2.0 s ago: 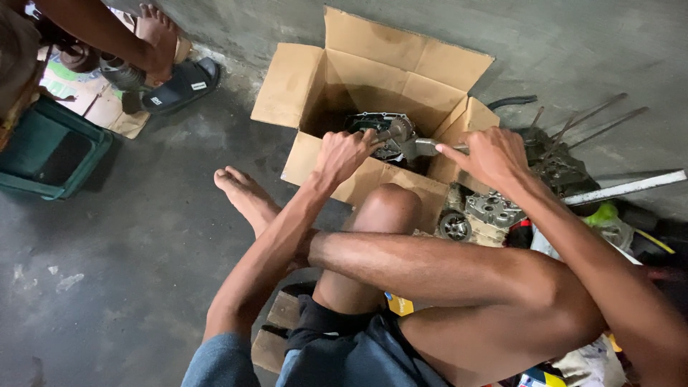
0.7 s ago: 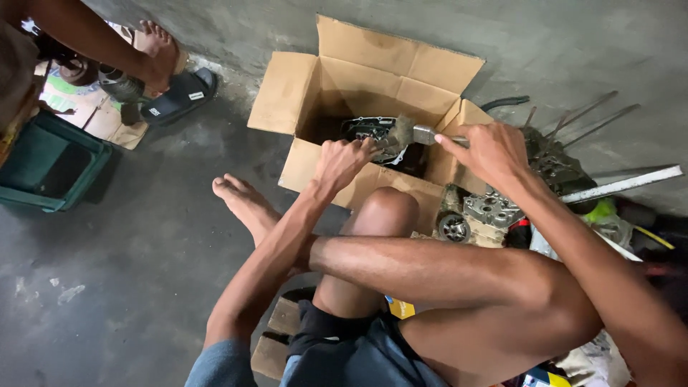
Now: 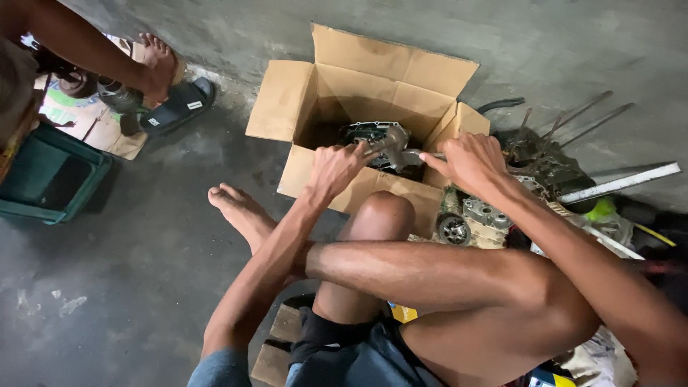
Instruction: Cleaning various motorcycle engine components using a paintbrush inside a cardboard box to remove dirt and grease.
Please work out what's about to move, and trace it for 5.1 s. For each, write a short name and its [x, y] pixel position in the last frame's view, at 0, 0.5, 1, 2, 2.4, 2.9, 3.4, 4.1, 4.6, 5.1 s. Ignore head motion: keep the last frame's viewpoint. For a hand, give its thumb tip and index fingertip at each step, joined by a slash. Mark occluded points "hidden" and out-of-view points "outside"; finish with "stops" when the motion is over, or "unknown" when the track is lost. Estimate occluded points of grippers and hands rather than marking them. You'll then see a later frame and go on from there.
paintbrush with grey handle: [420, 157] [431, 154] [426, 127] [416, 156] [426, 151] [424, 116] [418, 138] [422, 144] [416, 145] [422, 128]
metal gear shaft: [380, 146] [370, 136] [378, 154] [372, 140] [378, 136] [382, 149] [372, 140] [376, 132] [372, 131] [378, 149]
right hand: [428, 159]/[445, 158] [440, 152]/[464, 170] [433, 134]/[451, 144] [427, 160]/[442, 164] [437, 149]/[454, 156] [433, 123]/[457, 131] [431, 140]/[451, 149] [429, 150]/[450, 153] [426, 154]/[445, 156] [428, 136]/[447, 141]

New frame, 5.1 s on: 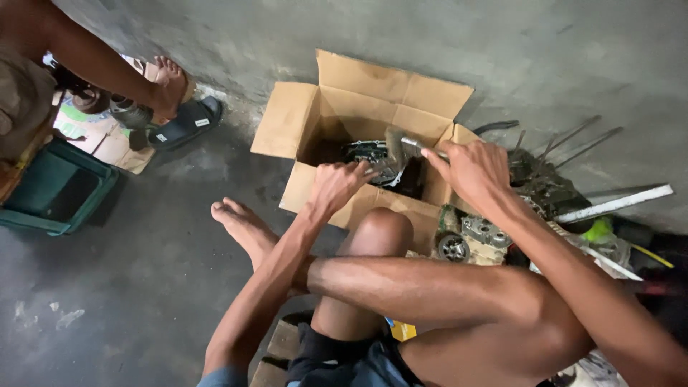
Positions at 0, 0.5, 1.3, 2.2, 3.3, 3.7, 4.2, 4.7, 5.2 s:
paintbrush with grey handle: [420, 148] [436, 164] [412, 162] [441, 147] [414, 153] [416, 148] [449, 116] [452, 107] [444, 112]
metal gear shaft: [378, 168] [371, 150] [364, 150] [384, 167] [363, 147] [378, 166] [391, 160] [394, 159] [403, 178]
left hand: [372, 175]/[361, 170] [369, 165]/[354, 165] [363, 160]/[351, 166] [374, 177]/[363, 174] [361, 158]/[349, 162] [372, 174]/[357, 176] [385, 171]/[374, 176] [385, 173]/[371, 177] [395, 188]/[379, 188]
right hand: [426, 156]/[444, 161] [443, 167]/[465, 187] [419, 169]/[438, 176] [444, 155]/[464, 167] [419, 166]/[444, 174] [420, 159]/[442, 164] [428, 145]/[439, 147] [419, 159]/[439, 143] [418, 152]/[436, 148]

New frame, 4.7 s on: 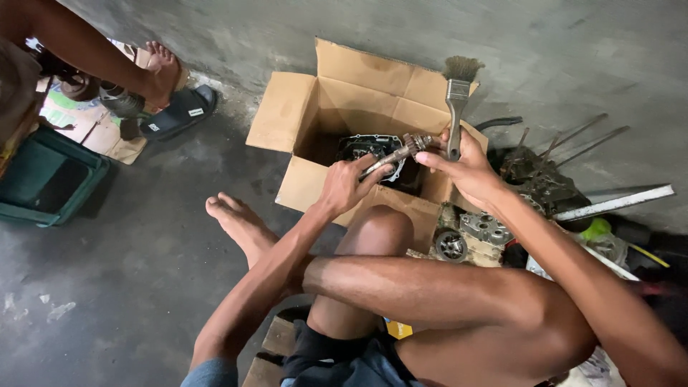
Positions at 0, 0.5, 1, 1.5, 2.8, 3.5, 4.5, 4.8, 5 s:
paintbrush with grey handle: [457, 102] [449, 107] [453, 102] [454, 100] [450, 108] [446, 112] [448, 103] [447, 108] [452, 108]
metal gear shaft: [396, 156] [404, 176] [396, 158] [398, 171] [401, 174] [405, 182] [396, 165] [410, 186] [407, 178]
left hand: [385, 170]/[370, 174] [395, 186]/[379, 185] [387, 171]/[375, 178] [389, 181]/[373, 183] [392, 186]/[377, 185] [393, 192]/[375, 191] [386, 177]/[372, 180] [397, 195]/[382, 193] [394, 188]/[383, 187]
right hand: [421, 156]/[442, 140] [420, 149]/[439, 146] [419, 165]/[445, 145] [416, 158]/[441, 142] [425, 173]/[448, 155] [421, 166]/[443, 152] [422, 171]/[447, 147] [427, 164]/[449, 151] [425, 157]/[446, 149]

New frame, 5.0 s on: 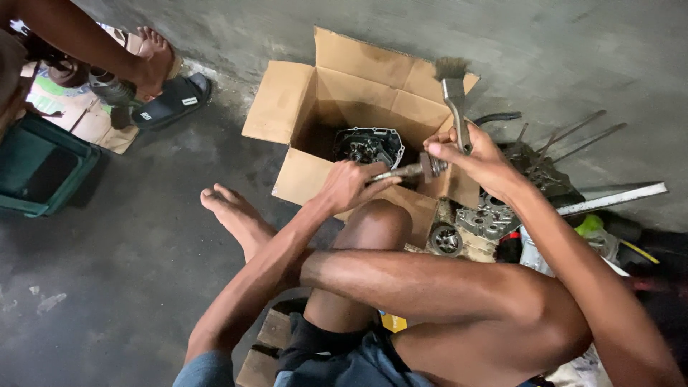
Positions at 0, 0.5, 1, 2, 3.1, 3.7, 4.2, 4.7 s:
paintbrush with grey handle: [455, 100] [446, 93] [446, 96] [448, 97] [429, 109] [429, 110] [441, 100] [435, 105]
metal gear shaft: [407, 171] [398, 160] [402, 166] [407, 180] [397, 170] [397, 168] [406, 179] [398, 173]
left hand: [393, 181]/[382, 180] [387, 169]/[375, 173] [388, 178]/[374, 175] [393, 189]/[375, 187] [386, 179]/[366, 179] [386, 178]/[366, 177] [393, 189]/[376, 185] [386, 182]/[365, 181]
right hand: [426, 149]/[447, 141] [426, 169]/[448, 143] [420, 167]/[443, 144] [430, 162]/[450, 150] [419, 183]/[435, 149] [423, 186]/[441, 151] [428, 162]/[449, 144] [422, 175]/[446, 151]

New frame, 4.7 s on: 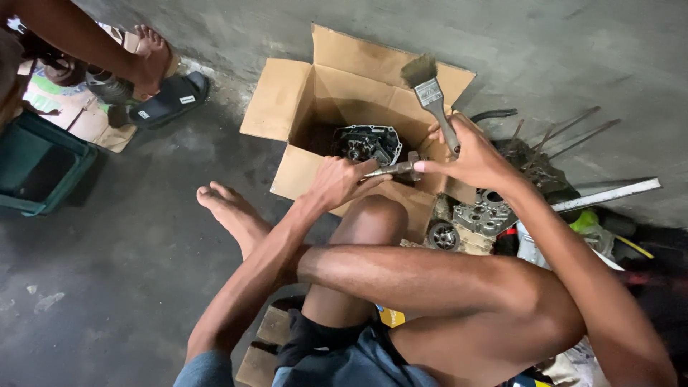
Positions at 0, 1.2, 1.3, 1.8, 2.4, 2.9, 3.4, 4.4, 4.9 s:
paintbrush with grey handle: [432, 101] [435, 98] [434, 96] [436, 87] [437, 90] [437, 87] [442, 96] [430, 136] [434, 136]
metal gear shaft: [396, 169] [402, 168] [398, 161] [394, 160] [395, 158] [401, 162] [369, 146] [367, 149] [371, 137]
left hand: [383, 178]/[364, 178] [389, 181]/[372, 179] [384, 174]/[369, 171] [381, 173]/[368, 169] [381, 172]/[370, 170] [386, 175]/[371, 173] [369, 154]/[351, 167] [365, 156]/[350, 162] [364, 149]/[346, 155]
right hand: [419, 171]/[443, 147] [420, 179]/[438, 148] [424, 184]/[444, 146] [418, 174]/[442, 145] [417, 178]/[439, 146] [425, 167]/[446, 144] [450, 128]/[457, 130] [445, 142]/[447, 138] [447, 135]/[448, 131]

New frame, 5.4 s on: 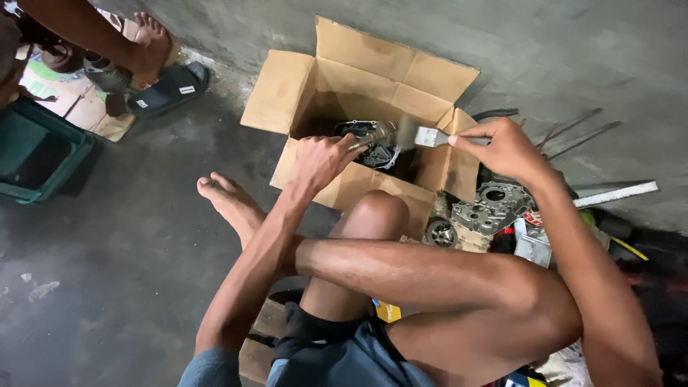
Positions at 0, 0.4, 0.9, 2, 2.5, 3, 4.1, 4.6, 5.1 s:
metal gear shaft: [368, 139] [368, 147] [372, 155] [371, 138] [375, 120] [378, 121] [379, 126] [378, 130] [379, 134]
left hand: [361, 149]/[346, 148] [362, 158]/[350, 155] [372, 162]/[355, 164] [375, 142]/[362, 165] [368, 126]/[367, 153] [372, 129]/[367, 154] [375, 134]/[366, 158] [375, 138]/[362, 159] [377, 144]/[361, 156]
right hand: [454, 137]/[453, 133] [448, 152]/[452, 151] [443, 158]/[448, 156] [450, 142]/[449, 147] [454, 133]/[453, 140] [451, 141]/[457, 150] [452, 140]/[460, 140] [457, 142]/[462, 151] [457, 123]/[456, 134]

